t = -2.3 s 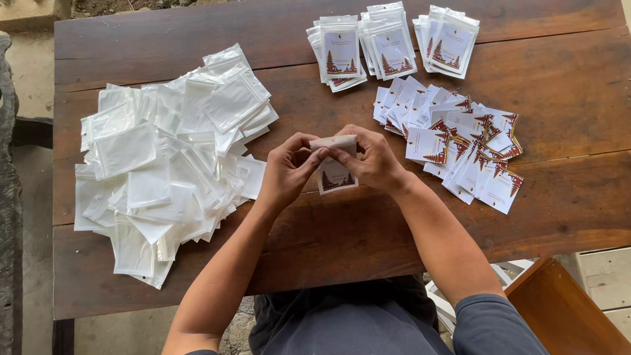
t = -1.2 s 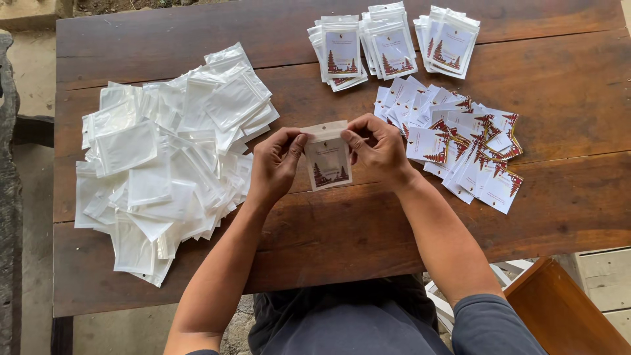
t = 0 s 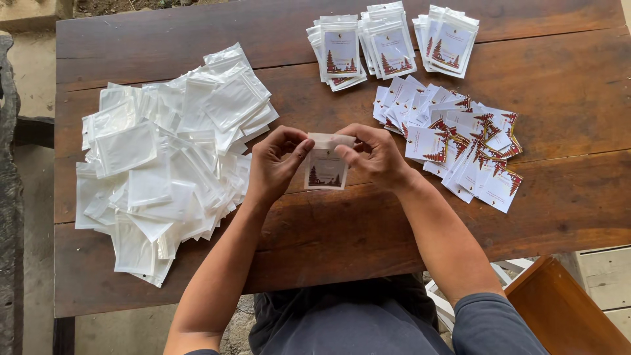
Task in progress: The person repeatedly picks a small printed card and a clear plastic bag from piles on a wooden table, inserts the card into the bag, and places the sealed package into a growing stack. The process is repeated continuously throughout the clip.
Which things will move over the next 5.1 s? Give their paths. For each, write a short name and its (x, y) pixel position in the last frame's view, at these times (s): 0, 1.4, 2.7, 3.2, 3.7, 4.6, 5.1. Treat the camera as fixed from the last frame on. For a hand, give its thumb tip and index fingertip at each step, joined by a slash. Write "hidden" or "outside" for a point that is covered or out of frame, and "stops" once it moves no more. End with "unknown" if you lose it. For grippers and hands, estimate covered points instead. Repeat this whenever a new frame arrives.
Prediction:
clear bag with printed card inside: (327, 162) (319, 165) (442, 47) stops
clear plastic zip bag: (236, 102) (236, 102) (236, 102) (242, 108) (280, 115) (308, 143) (309, 148)
white card with temple print: (427, 144) (427, 144) (424, 144) (377, 133) (356, 142) (363, 139) (366, 147)
left hand: (311, 142)/(310, 139) (315, 150)/(313, 150) (296, 133)/(299, 126) (261, 127)/(240, 107) (277, 137)/(264, 108) (332, 159)/(310, 111) (326, 154)/(316, 120)
right hand: (339, 146)/(333, 146) (339, 144)/(337, 149) (412, 148)/(413, 126) (387, 111)/(389, 107) (338, 127)/(336, 117) (357, 124)/(352, 118) (360, 139)/(366, 127)

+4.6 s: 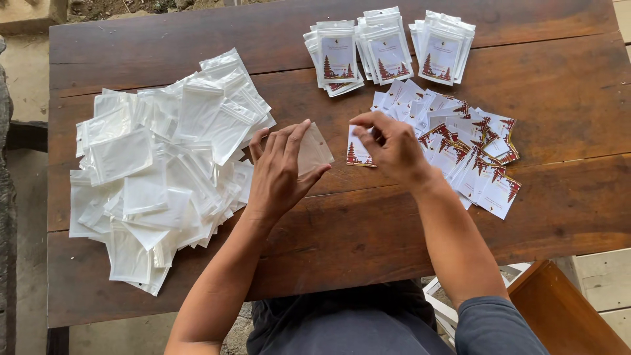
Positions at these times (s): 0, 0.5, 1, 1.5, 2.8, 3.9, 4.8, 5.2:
clear plastic zip bag: (307, 151) (307, 156) (320, 168) (313, 163) (306, 159) (312, 165) (312, 154) (320, 151)
white card with temple print: (362, 146) (365, 153) (354, 148) (353, 143) (341, 156) (340, 163) (313, 156) (317, 157)
left hand: (331, 166)/(309, 119) (325, 162)/(314, 128) (339, 190)/(334, 146) (331, 184)/(323, 137) (320, 180)/(316, 133) (324, 186)/(324, 139) (335, 167)/(311, 125) (337, 172)/(314, 121)
right hand: (355, 131)/(351, 125) (359, 145)/(365, 133) (355, 145)/(349, 128) (350, 161)/(348, 127) (336, 175)/(334, 138) (337, 181)/(330, 146) (331, 151)/(320, 144) (336, 151)/(327, 147)

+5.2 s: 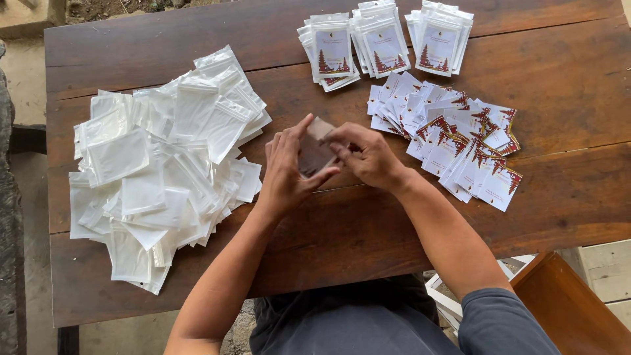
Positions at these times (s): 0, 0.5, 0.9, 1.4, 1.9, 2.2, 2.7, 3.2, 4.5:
clear plastic zip bag: (314, 147) (339, 170) (341, 174) (328, 168) (327, 165) (325, 170) (325, 172) (324, 176) (469, 12)
white card with temple print: (313, 153) (340, 175) (341, 179) (330, 173) (328, 170) (325, 174) (326, 176) (325, 181) (471, 14)
left hand: (333, 168)/(308, 116) (319, 152)/(321, 150) (317, 158)/(319, 159) (321, 158)/(317, 144) (311, 150)/(309, 154) (320, 157)/(318, 155) (312, 153)/(312, 151) (323, 159)/(322, 152) (300, 143)/(290, 144)
right hand: (332, 147)/(322, 142) (331, 159)/(334, 140) (327, 161)/(327, 158) (337, 148)/(337, 150) (338, 146)/(338, 148) (329, 159)/(329, 154) (334, 149)/(336, 150) (330, 159)/(329, 155) (487, 14)/(485, 10)

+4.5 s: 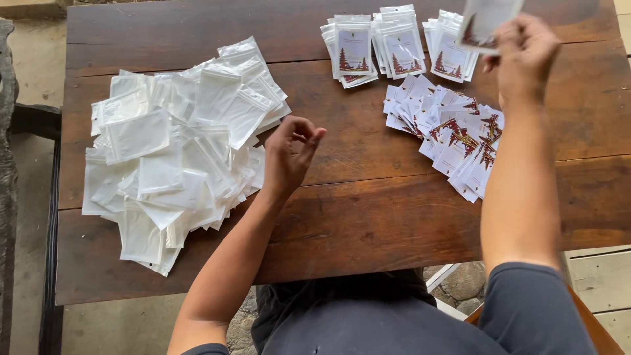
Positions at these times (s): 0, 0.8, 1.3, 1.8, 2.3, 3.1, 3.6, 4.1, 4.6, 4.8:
clear plastic zip bag: (489, 22) (450, 45) stops
white card with temple print: (487, 26) (450, 51) stops
clear plastic zip bag: (246, 116) (262, 114) (272, 113) (280, 121) (318, 141) (319, 138) (319, 139) (313, 145) (321, 155) (321, 150)
white card with temple print: hidden hidden hidden hidden hidden (418, 100) (409, 66) (341, 119) (348, 148) (351, 142)
left hand: (322, 134)/(312, 134) (245, 128)/(209, 107) (231, 118)/(191, 96) (305, 127)/(272, 83) (334, 150)/(317, 108) (333, 149)/(316, 111) (336, 150)/(318, 114) (330, 159)/(325, 129) (334, 175)/(334, 143) (334, 170)/(333, 135)
right hand: (501, 27)/(499, 23) (256, 114)/(267, 98) (269, 105)/(280, 106) (299, 116)/(303, 121) (338, 143)/(337, 146) (414, 93)/(404, 92) (415, 59)/(417, 57) (354, 127)/(363, 92) (344, 168)/(343, 127) (348, 157)/(348, 123)

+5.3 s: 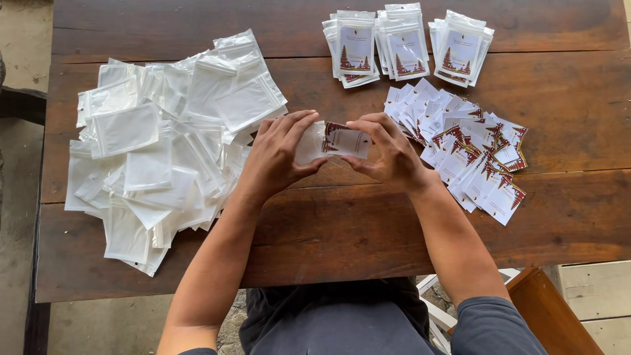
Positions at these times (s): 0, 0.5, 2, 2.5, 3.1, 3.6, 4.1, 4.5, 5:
clear plastic zip bag: (312, 143) (314, 152) (319, 163) (320, 163) (319, 159) (314, 139) (323, 142) (326, 144) (328, 144)
white card with temple print: (346, 141) (346, 151) (347, 160) (348, 160) (348, 157) (335, 131) (325, 144) stops
left hand: (323, 160)/(318, 113) (322, 171)/(325, 123) (330, 184)/(335, 137) (332, 182)/(340, 140) (330, 178)/(335, 135) (329, 158)/(318, 111) (338, 157)/(323, 112) (341, 157)/(328, 112) (342, 156)/(332, 113)
right hand: (344, 155)/(348, 121) (344, 167)/(342, 132) (350, 176)/(341, 143) (351, 175)/(341, 139) (351, 173)/(342, 137) (370, 124)/(366, 113) (355, 135)/(341, 129) (347, 146)/(337, 135) (344, 150)/(334, 139)

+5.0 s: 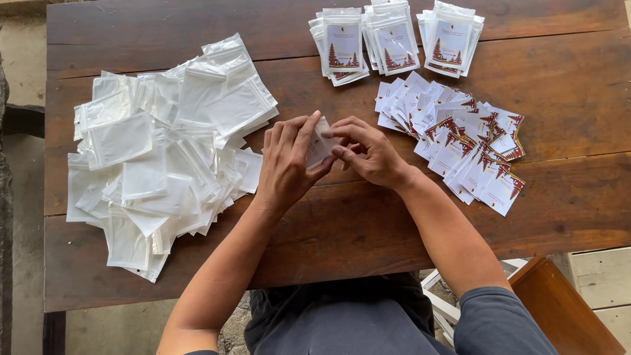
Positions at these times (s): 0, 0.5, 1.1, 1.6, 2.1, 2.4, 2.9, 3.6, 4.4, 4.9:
clear plastic zip bag: (317, 144) (322, 144) (329, 169) (330, 162) (333, 167) (334, 167) (338, 165) (331, 167) (412, 82) (443, 35)
white card with temple print: (317, 148) (320, 151) (329, 174) (330, 168) (334, 172) (335, 172) (338, 171) (332, 172) (410, 90) (442, 40)
left hand: (332, 155)/(318, 113) (338, 160)/(320, 113) (330, 150)/(328, 144) (317, 138)/(317, 140) (327, 146)/(326, 143) (325, 147)/(321, 145) (321, 144)/(322, 141) (323, 147)/(321, 139) (312, 137)/(315, 148) (311, 143)/(296, 159)
right hand: (334, 149)/(324, 138) (337, 144)/(328, 139) (333, 150)/(334, 146) (343, 132)/(336, 140) (333, 147)/(333, 144) (334, 142)/(333, 144) (337, 150)/(335, 144) (344, 144)/(343, 148) (422, 82)/(420, 103) (409, 42)/(410, 26)

